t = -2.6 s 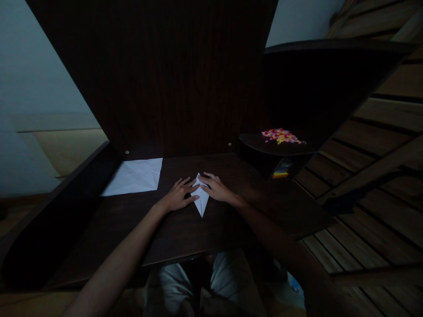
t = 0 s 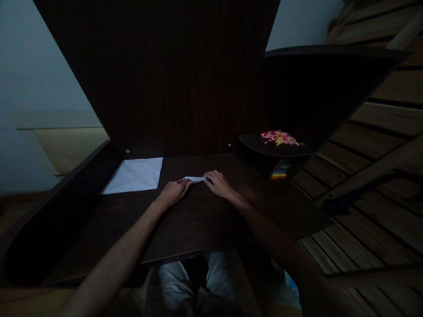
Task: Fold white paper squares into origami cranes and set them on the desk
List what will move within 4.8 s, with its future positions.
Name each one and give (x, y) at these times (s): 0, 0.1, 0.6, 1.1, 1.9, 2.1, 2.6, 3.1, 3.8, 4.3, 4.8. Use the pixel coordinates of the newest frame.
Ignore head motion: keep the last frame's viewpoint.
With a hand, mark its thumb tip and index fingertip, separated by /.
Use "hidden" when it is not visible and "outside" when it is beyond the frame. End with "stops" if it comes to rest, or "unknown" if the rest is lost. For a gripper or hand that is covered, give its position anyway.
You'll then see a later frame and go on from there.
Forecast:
folded white paper: (194, 180) (195, 180) (196, 178) (198, 186) (196, 191) (196, 187) (194, 184) (193, 189) (197, 191) stops
left hand: (191, 185)/(192, 184) (192, 186)/(191, 183) (190, 182)/(189, 185) (196, 198)/(196, 195) (197, 186)/(197, 191) (196, 183)/(196, 189) (193, 181)/(191, 180) (191, 186)/(186, 178) (193, 189)/(194, 183) (192, 187)/(196, 184) (191, 191)/(195, 192)
right hand: (204, 182)/(201, 178) (205, 180)/(202, 179) (209, 171)/(208, 174) (212, 167)/(213, 173) (200, 181)/(199, 181) (199, 181)/(199, 182) (201, 180)/(202, 177) (203, 181)/(203, 175) (198, 189)/(199, 184) (200, 188)/(196, 183) (201, 189)/(198, 190)

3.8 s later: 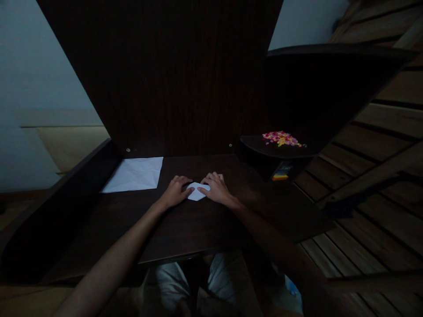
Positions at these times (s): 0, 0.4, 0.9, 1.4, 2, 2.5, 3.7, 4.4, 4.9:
left hand: (193, 189)/(194, 183) (192, 187)/(196, 184) (190, 191)/(195, 192) (193, 196)/(198, 194) (194, 193)/(196, 184) (192, 188)/(194, 184) (185, 193)/(194, 192) (195, 197)/(193, 192) (196, 196)/(197, 184)

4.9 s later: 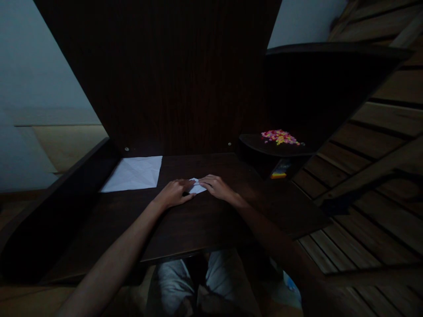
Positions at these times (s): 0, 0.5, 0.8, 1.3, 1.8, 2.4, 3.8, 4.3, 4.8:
folded white paper: (197, 187) (198, 188) (199, 184) (198, 182) (192, 177) (195, 186) (201, 185) (200, 185) (203, 191)
left hand: (195, 195)/(197, 182) (191, 196)/(197, 180) (189, 191)/(196, 178) (188, 184)/(193, 179) (192, 178)/(191, 176) (198, 183)/(198, 186) (192, 180)/(198, 182) (200, 183)/(200, 185) (204, 190)/(203, 191)
right hand: (201, 185)/(196, 184) (202, 182)/(199, 184) (202, 181)/(199, 183) (212, 168)/(206, 170) (202, 178)/(200, 175) (198, 182)/(197, 183) (199, 182)/(201, 178) (200, 179)/(201, 177) (198, 180)/(201, 181)

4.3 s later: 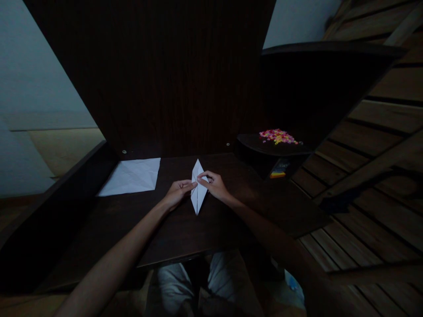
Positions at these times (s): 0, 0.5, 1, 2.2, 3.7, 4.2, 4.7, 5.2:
folded white paper: (198, 187) (202, 192) (202, 194) (192, 183) (189, 181) (191, 183) (197, 183) (196, 183)
left hand: (198, 185)/(199, 186) (203, 192)/(202, 193) (204, 194)/(203, 195) (194, 181)/(192, 181) (193, 180)/(192, 179) (195, 182)/(194, 181) stops
right hand: (198, 180)/(199, 178) (196, 182)/(200, 182) (196, 182)/(201, 183) (198, 178)/(199, 182) (194, 185)/(199, 190) (197, 179)/(200, 187) (199, 177)/(202, 182) (199, 178)/(201, 182)

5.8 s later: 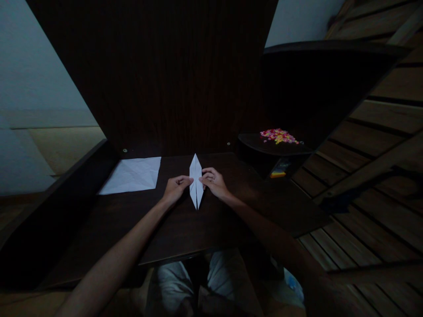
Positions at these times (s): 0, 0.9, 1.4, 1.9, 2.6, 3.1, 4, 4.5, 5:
left hand: (195, 180)/(193, 181) (193, 181)/(190, 175) (193, 180)/(193, 176) (194, 180)/(193, 172) (195, 182)/(192, 179) stops
right hand: (200, 179)/(203, 173) (200, 180)/(201, 175) (200, 179)/(200, 175) (200, 180)/(200, 173) (199, 181)/(199, 177) (198, 180)/(203, 177) (198, 180)/(201, 179) (199, 179)/(200, 179) (198, 180)/(197, 179)

